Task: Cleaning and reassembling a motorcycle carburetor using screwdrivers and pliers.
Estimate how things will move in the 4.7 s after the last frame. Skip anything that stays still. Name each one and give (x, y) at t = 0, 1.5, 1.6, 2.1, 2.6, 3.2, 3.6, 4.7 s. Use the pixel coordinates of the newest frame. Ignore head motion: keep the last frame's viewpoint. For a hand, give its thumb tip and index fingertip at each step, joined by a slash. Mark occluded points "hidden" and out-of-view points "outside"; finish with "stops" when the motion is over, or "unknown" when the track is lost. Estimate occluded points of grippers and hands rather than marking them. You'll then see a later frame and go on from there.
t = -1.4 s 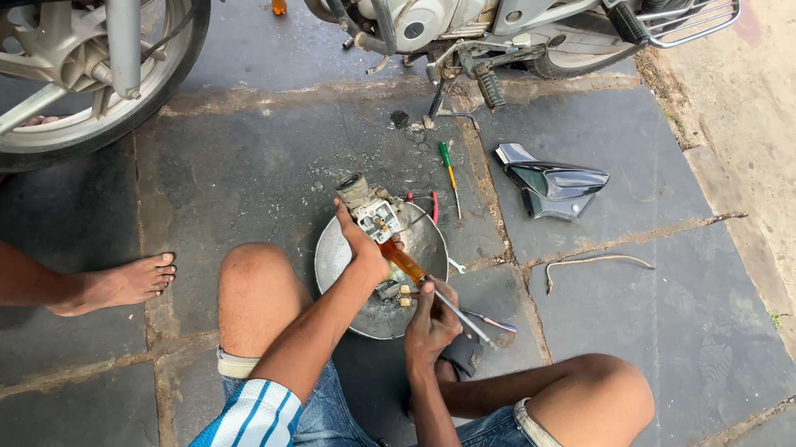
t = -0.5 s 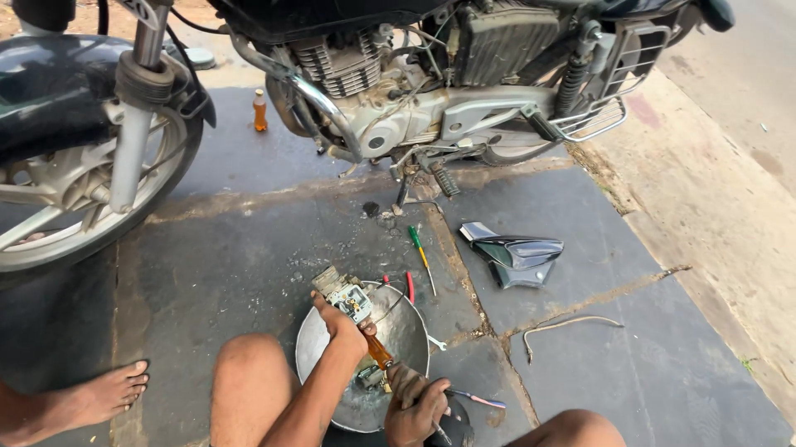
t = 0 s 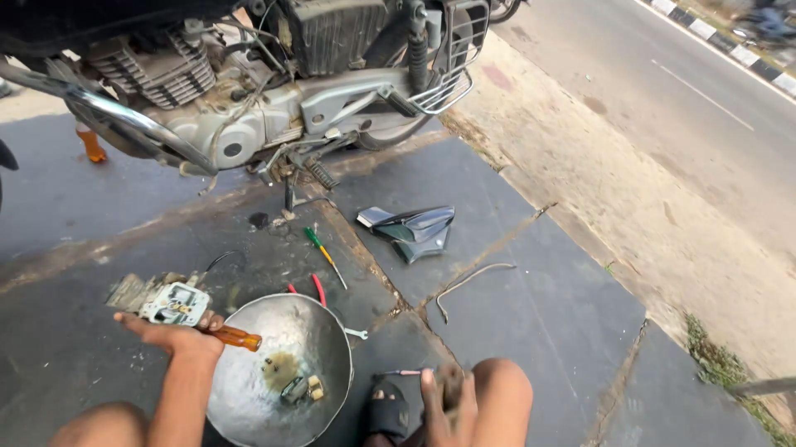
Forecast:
metal carburetor: (164, 300) (266, 326) (266, 331) (292, 323) (300, 304) stops
large orange-handled screwdriver: (239, 339) (334, 389) (338, 390) (406, 392) (356, 438) outside (331, 446) (335, 440)
left hand: (121, 324)/(185, 294) (225, 327)/(279, 328) (224, 332)/(279, 328) (254, 314)/(300, 312) (288, 306)/(295, 298) (269, 307)/(304, 296) (275, 307)/(304, 297) (279, 305)/(294, 297)

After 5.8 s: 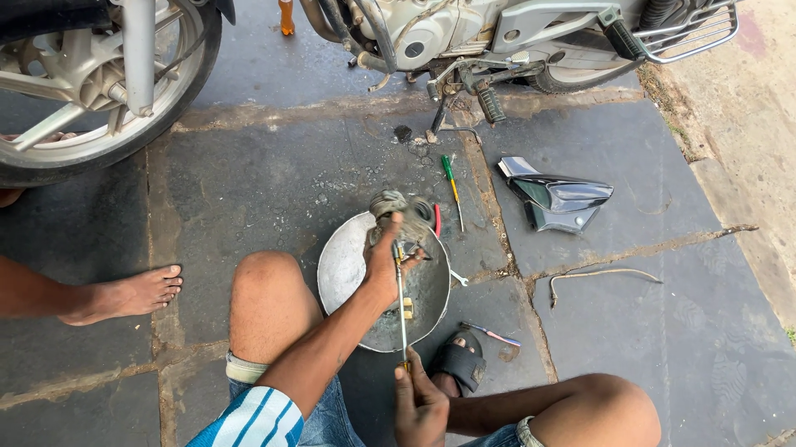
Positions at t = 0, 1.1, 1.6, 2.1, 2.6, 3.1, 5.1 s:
large orange-handled screwdriver: (405, 350) (420, 349) (426, 348) (421, 356) (401, 358) (404, 358) hidden
left hand: (400, 220)/(394, 220) (399, 222)/(387, 224) (399, 220)/(388, 224) (403, 221)/(392, 224) (380, 211)/(398, 223) (374, 208)/(405, 223) (393, 208)/(402, 227)
right hand: (402, 371)/(406, 351) (430, 371)/(425, 364) (421, 376)/(441, 357) (434, 381)/(423, 371) (419, 386)/(398, 366) (420, 379)/(400, 361) unknown

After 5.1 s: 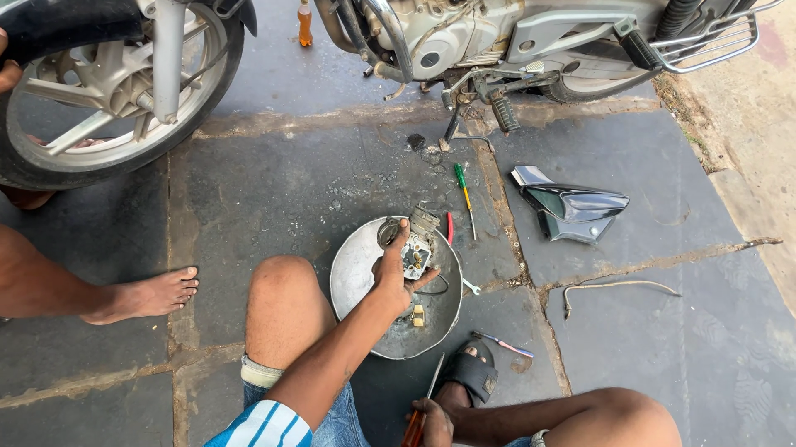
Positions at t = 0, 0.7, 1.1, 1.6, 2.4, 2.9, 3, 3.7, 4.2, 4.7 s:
metal carburetor: (413, 246) (407, 245) (407, 256) (424, 250) (414, 256) (420, 260) (413, 257) (407, 232) (407, 238) (409, 243)
large orange-handled screwdriver: hidden (404, 421) (387, 409) stops
red-handled pliers: (448, 226) (448, 226) (448, 226) (448, 226) (496, 293) (506, 308) (501, 309) (473, 324) (425, 331) (423, 329)
left hand: (404, 221)/(413, 239) (406, 227)/(405, 245) (405, 235)/(401, 255) (429, 240)/(408, 257) (423, 248)/(405, 263) (430, 259)/(414, 263) (430, 261)/(417, 260) (430, 244)/(413, 236) (437, 255)/(403, 233) (440, 260)/(404, 245)

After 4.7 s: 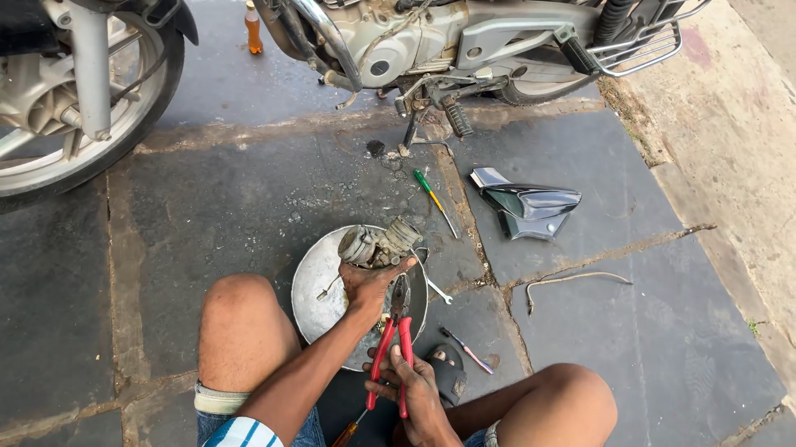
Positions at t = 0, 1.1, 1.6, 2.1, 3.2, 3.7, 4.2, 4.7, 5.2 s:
metal carburetor: (379, 247) (382, 249) (374, 251) (379, 249) (378, 246) (388, 258) (397, 270) (405, 277) (404, 276)
red-handled pliers: (394, 338) (397, 336) (395, 335) (403, 327) (363, 396) (357, 410) stops
left hand: (412, 265)/(374, 249) (378, 265)/(386, 248) (360, 255)/(387, 245) (411, 257)/(391, 252) (398, 245)/(391, 247) (413, 266)/(406, 267) (421, 288)/(410, 286) (428, 298)/(416, 292) (426, 295)/(415, 297)
right hand: (398, 345)/(381, 362) (387, 350)/(377, 345) (385, 344)/(375, 350) (381, 349)/(382, 345) (370, 413)/(373, 410) (395, 364)/(393, 359) (419, 319)/(411, 324) (415, 327)/(416, 322) (418, 326)/(412, 326)

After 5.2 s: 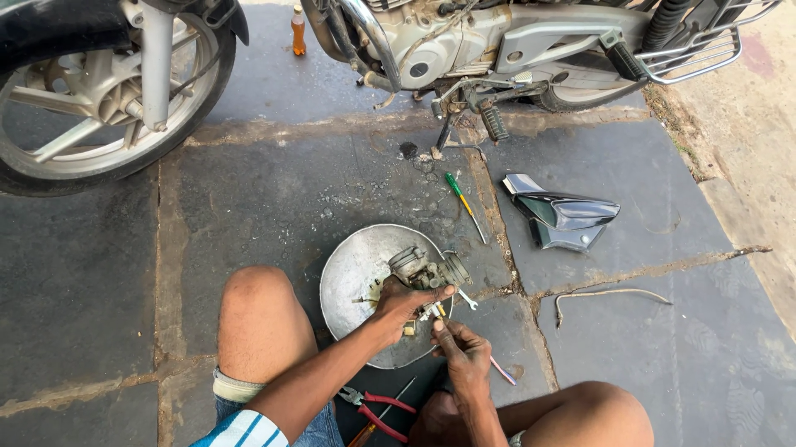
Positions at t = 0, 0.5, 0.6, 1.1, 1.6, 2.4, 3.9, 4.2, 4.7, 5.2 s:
metal carburetor: (427, 274) (427, 273) (427, 272) (427, 273) (427, 273) (425, 271) (423, 273) (421, 271) (411, 263) (402, 250)
left hand: (448, 294)/(437, 296) (449, 294)/(439, 296) (448, 293)/(439, 294) (449, 294)/(440, 298) (448, 292)/(440, 298) (446, 290)/(439, 296) (443, 290)/(435, 297) (443, 288)/(434, 296) (423, 261)/(427, 268) (395, 257)/(421, 254)
right hand: (438, 325)/(432, 324) (440, 325)/(436, 325) (439, 326)/(439, 320) (440, 326)/(437, 325) (444, 324)/(436, 326) (447, 321)/(434, 325) (444, 322)/(433, 327) (446, 320)/(434, 327) (460, 324)/(465, 313) (432, 337)/(438, 332)

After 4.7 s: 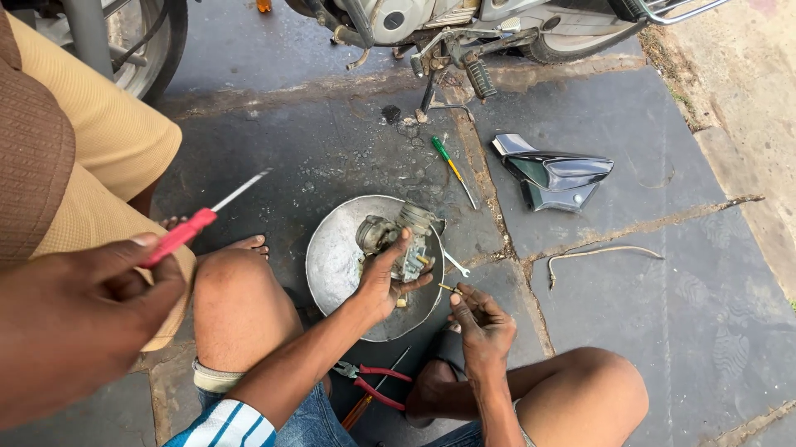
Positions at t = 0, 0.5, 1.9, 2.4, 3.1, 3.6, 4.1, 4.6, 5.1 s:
metal carburetor: (399, 241) (388, 229) (398, 231) (403, 232) (406, 222) (458, 238) (412, 234) (422, 236) (420, 237)
small brass carburetor jet: (448, 288) (422, 299) (419, 301) (420, 300) (409, 294) hidden hidden hidden hidden
small red-handled screwdriver: (209, 215) (209, 215) (209, 215) (209, 215) (209, 215) (209, 215) (441, 274) (488, 300) (445, 295)
left hand: (411, 239)/(417, 245) (380, 237)/(409, 231) (402, 241)/(410, 243) (405, 240)/(417, 243) (410, 232)/(413, 226) (292, 209)/(323, 212) (396, 225)/(427, 236) (395, 212)/(432, 224) (394, 210)/(431, 224)
right hand: (453, 300)/(458, 288) (425, 315)/(431, 310) (419, 310)/(425, 303) (420, 307)/(422, 301) (413, 297)/(415, 296) (387, 262)/(362, 254) (453, 270)/(431, 257) (479, 311)/(494, 288) (448, 305)/(460, 294)

